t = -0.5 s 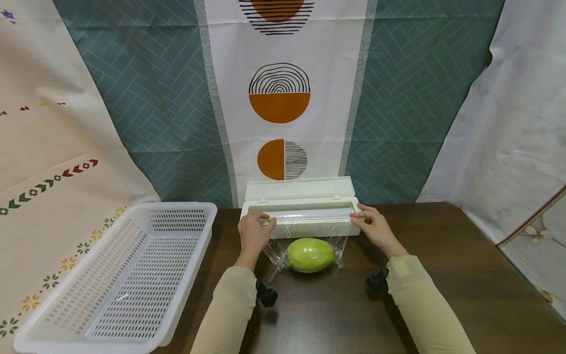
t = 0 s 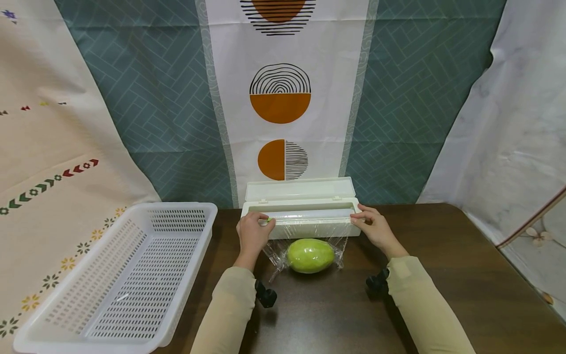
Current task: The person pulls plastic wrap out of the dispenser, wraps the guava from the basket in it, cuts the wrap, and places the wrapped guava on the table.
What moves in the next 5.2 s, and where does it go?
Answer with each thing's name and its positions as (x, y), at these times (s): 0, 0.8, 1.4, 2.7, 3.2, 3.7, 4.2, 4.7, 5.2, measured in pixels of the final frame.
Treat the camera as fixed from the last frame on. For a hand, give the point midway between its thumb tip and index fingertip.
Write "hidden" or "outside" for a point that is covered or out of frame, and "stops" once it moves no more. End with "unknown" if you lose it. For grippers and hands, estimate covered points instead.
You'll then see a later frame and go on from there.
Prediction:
small green slide cutter: (267, 221) (262, 222) (259, 222) (256, 222) (253, 222) (251, 222) (249, 222) (245, 220) hidden
left hand: (269, 220) (264, 220) (260, 220) (258, 220) (255, 219) (252, 219) (250, 219) stops

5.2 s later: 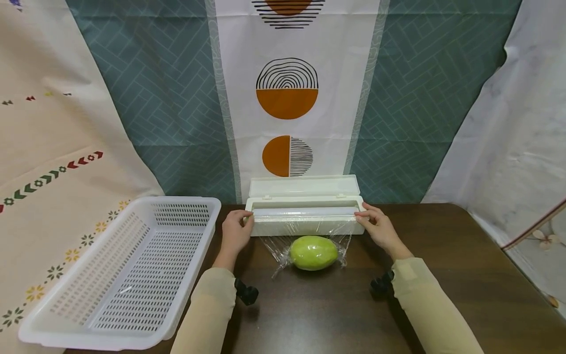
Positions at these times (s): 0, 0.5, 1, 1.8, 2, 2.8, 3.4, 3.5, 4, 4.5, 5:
green guava: (314, 253) (314, 253) (314, 253) (314, 253) (314, 253) (314, 255) (315, 256) (315, 257) (316, 264) (317, 271) (319, 279)
sheet of clear plastic wrap: (312, 240) (312, 240) (311, 240) (310, 245) (310, 246) (310, 251) (311, 255) (311, 256) (312, 263) (314, 269) (319, 278)
left hand: (251, 216) (260, 220) (260, 222) (258, 227) (258, 229) (254, 240) (260, 262) (260, 265) (261, 274) (262, 277) (284, 268)
right hand: (355, 217) (351, 216) (346, 220) (351, 227) (352, 230) (353, 245) (352, 266) (351, 267) (352, 272) (352, 276) (353, 279)

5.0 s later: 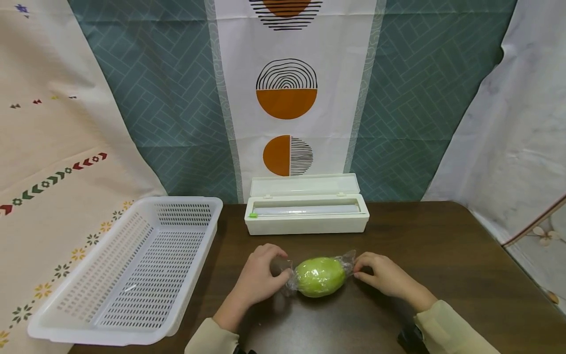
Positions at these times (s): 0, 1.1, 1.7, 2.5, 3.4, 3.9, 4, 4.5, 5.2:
green guava: (319, 276) (320, 263) (314, 253) stops
sheet of clear plastic wrap: (319, 275) (327, 261) (320, 253) (318, 251) stops
left hand: (284, 266) (325, 268) (315, 253) stops
right hand: (353, 276) (340, 257) (329, 258) (335, 253) (335, 253) (333, 254) (333, 254) (331, 249) (329, 245)

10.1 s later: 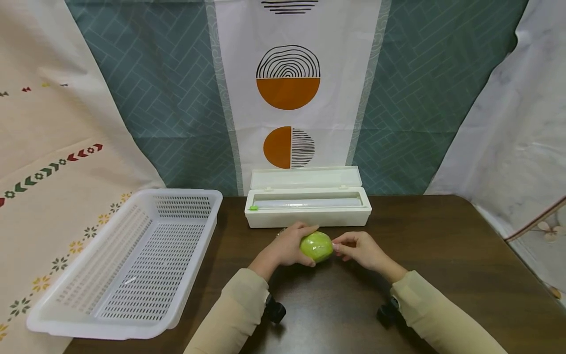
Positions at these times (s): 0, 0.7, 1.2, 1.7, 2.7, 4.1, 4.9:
left hand: (315, 245) (304, 244) (310, 243) (303, 245) (289, 243) (288, 238) (292, 238)
right hand: (330, 248) (332, 244) (315, 245) stops

